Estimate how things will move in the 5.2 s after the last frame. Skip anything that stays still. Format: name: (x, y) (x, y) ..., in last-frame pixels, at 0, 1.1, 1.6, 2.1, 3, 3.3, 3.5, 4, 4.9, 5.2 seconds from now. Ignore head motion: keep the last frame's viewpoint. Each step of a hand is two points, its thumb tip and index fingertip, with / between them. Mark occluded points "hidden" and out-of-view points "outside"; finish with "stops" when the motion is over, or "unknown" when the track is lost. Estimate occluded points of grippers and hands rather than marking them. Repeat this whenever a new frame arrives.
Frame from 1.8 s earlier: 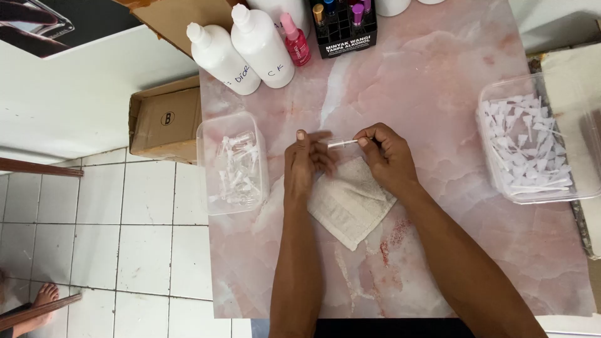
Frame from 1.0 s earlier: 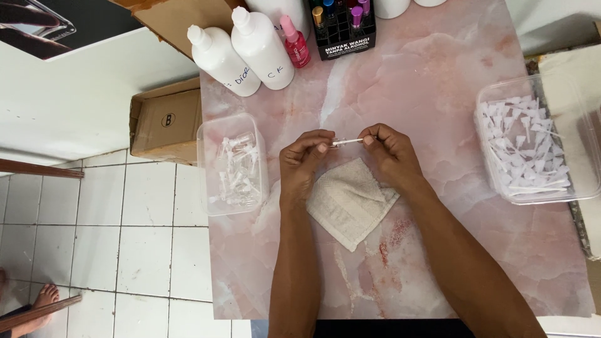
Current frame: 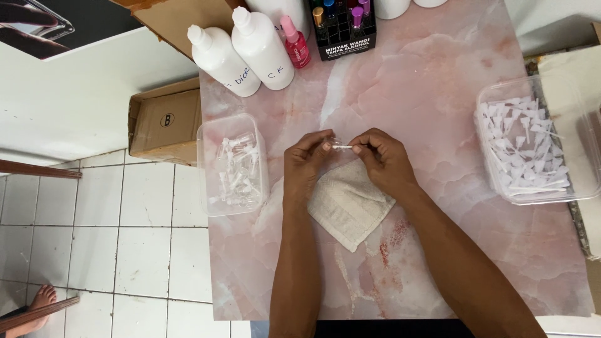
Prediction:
white cotton swab: (348, 147) (347, 147) (348, 143) (347, 148) (344, 149) (353, 146) (357, 135) (353, 137) (358, 137) (358, 137)
small clear glass vial: (330, 146) (335, 146) (336, 144) (333, 146) (321, 152) (328, 145) (314, 135) (313, 132) hidden hidden
off-white cloth: (351, 205) (351, 205) (351, 205) (351, 205) (351, 205) (351, 205) (351, 205) (351, 205) (343, 159) (351, 168)
left hand: (331, 143)/(330, 132) (339, 145)/(333, 135) (342, 147)/(334, 136) (340, 148)/(335, 135) (325, 139)/(325, 140) (336, 143)/(328, 139) (312, 135)/(307, 134) (311, 135)/(306, 132) (348, 161)/(341, 145) (349, 162)/(345, 150)
right hand: (356, 147)/(350, 148) (359, 145)/(351, 148) (356, 143)/(351, 143) (361, 142)/(353, 147) (363, 143)/(354, 146) (361, 142)/(354, 144) (369, 137)/(363, 135) (353, 153)/(354, 153) (349, 152)/(345, 142) (352, 143)/(350, 139)

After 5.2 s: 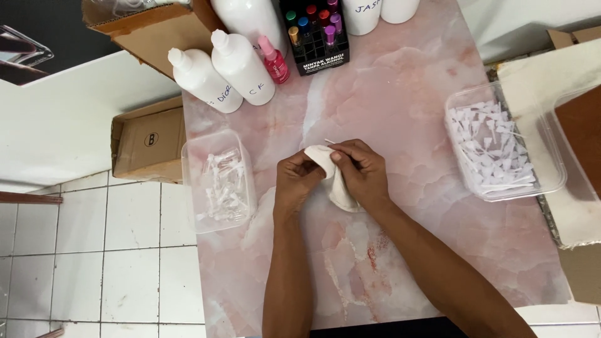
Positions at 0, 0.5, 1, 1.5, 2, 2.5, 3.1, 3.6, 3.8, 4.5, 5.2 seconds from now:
small clear glass vial: hidden hidden hidden hidden (315, 158) (317, 161) (299, 153) (312, 155) (311, 155) (305, 153) (310, 158)
off-white cloth: (332, 176) (319, 168) (326, 161) (325, 165) (326, 167) (325, 163) (302, 199) (305, 213) (310, 215) (341, 217) (342, 217)
left hand: (331, 170)/(326, 158) (326, 164)/(320, 146) (324, 160)/(319, 151) (323, 159)/(318, 151) (325, 158)/(316, 149) (327, 165)/(325, 150) (310, 156)/(299, 145) (323, 159)/(313, 150) (321, 159)/(312, 148) (314, 158)/(305, 151) (320, 164)/(312, 148)
right hand: (332, 152)/(330, 148) (330, 158)/(321, 148) (329, 158)/(326, 146) (325, 162)/(319, 148) (325, 165)/(321, 156) (328, 166)/(325, 167) (300, 209)/(312, 210) (301, 211)/(304, 209) (302, 225)/(310, 213) (329, 189)/(330, 172) (328, 183)/(325, 183)

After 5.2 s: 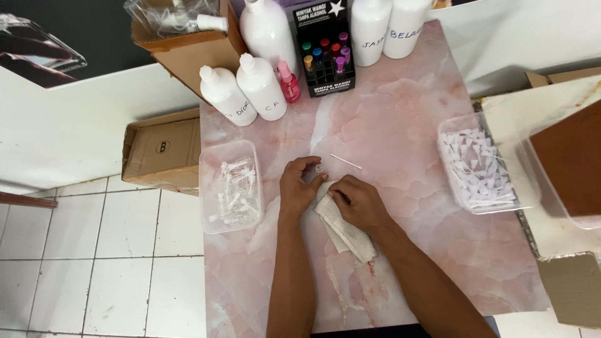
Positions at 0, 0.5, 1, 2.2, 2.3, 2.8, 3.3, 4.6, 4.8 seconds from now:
white vial cap with dip stick: hidden hidden hidden hidden hidden hidden (351, 172) (337, 156) (338, 154)
left hand: (326, 175)/(319, 160) (326, 187)/(311, 164) (318, 203)/(306, 183) (453, 180)/(448, 172) (457, 179)/(452, 172) (450, 177)/(456, 172) (311, 176)/(292, 162) (322, 167)/(318, 156) (321, 166)/(317, 155)
right hand: (333, 193)/(330, 192) (332, 194)/(332, 194) (342, 196)/(340, 191) (456, 183)/(456, 180) (466, 183)/(460, 182) (495, 153)/(494, 150) (351, 171)/(347, 167) (340, 156)/(341, 149) (341, 154)/(342, 148)

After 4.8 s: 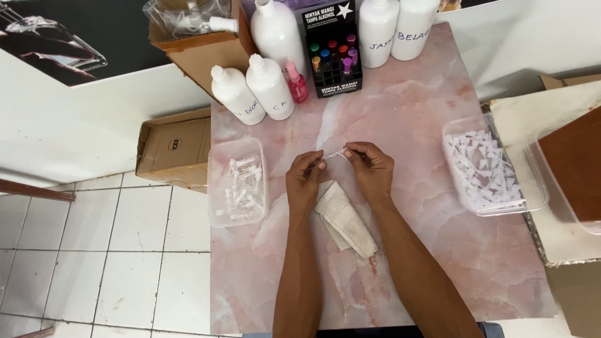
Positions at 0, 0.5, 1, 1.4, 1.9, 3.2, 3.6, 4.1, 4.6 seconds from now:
right hand: (345, 151)/(347, 145) (337, 153)/(339, 147) (345, 149)/(347, 144) (343, 149)/(346, 145) (343, 149)/(345, 145) (339, 150)/(340, 143) (338, 152)/(337, 146) (344, 147)/(340, 156) (338, 152)/(334, 148)

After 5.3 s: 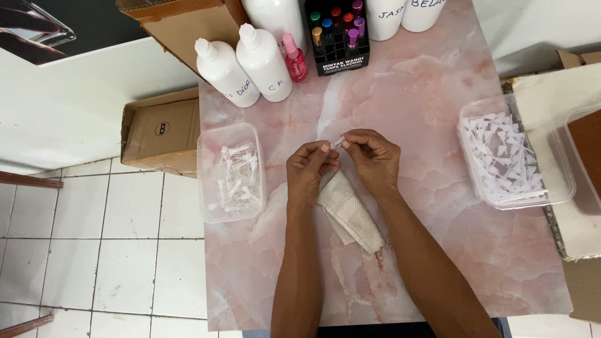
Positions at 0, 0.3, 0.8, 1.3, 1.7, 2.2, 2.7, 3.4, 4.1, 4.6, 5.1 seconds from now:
left hand: (327, 144)/(329, 144) (332, 149)/(326, 141) (333, 151)/(327, 144) (333, 151)/(328, 144) (334, 153)/(329, 145) (334, 151)/(330, 142) (335, 150)/(328, 141) (345, 151)/(338, 138) (346, 152)/(336, 138) (344, 150)/(335, 139) (339, 152)/(332, 143)
right hand: (342, 141)/(345, 138) (343, 140)/(344, 139) (341, 144)/(345, 141) (341, 145)/(343, 144) (341, 147)/(342, 146) (345, 144)/(347, 138) (344, 140)/(344, 133) (344, 142)/(344, 133) (340, 145)/(341, 130) (334, 150)/(335, 135) (332, 153)/(334, 143)

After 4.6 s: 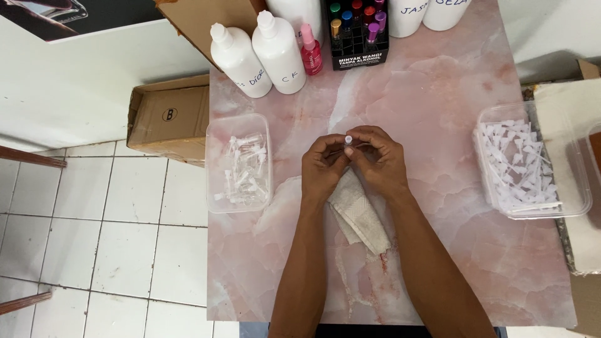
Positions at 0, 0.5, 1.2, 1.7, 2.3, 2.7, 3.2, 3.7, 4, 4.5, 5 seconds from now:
small clear glass vial: (347, 146) (346, 149) (347, 156) (252, 180) hidden hidden hidden hidden hidden hidden hidden
white vial cap with dip stick: (348, 139) (348, 144) (350, 149) (264, 180) hidden hidden hidden hidden hidden hidden hidden
left hand: (355, 148)/(346, 137) (349, 151)/(342, 140) (331, 170)/(334, 158) (222, 184)/(230, 174) (237, 185)/(248, 172) (269, 183)/(279, 175) (555, 183)/(574, 176) outside outside outside outside
right hand: (345, 148)/(347, 133) (343, 151)/(345, 141) (340, 152)/(347, 149) (251, 184)/(244, 178) (271, 183)/(266, 180) (284, 186)/(277, 185) outside outside outside outside outside

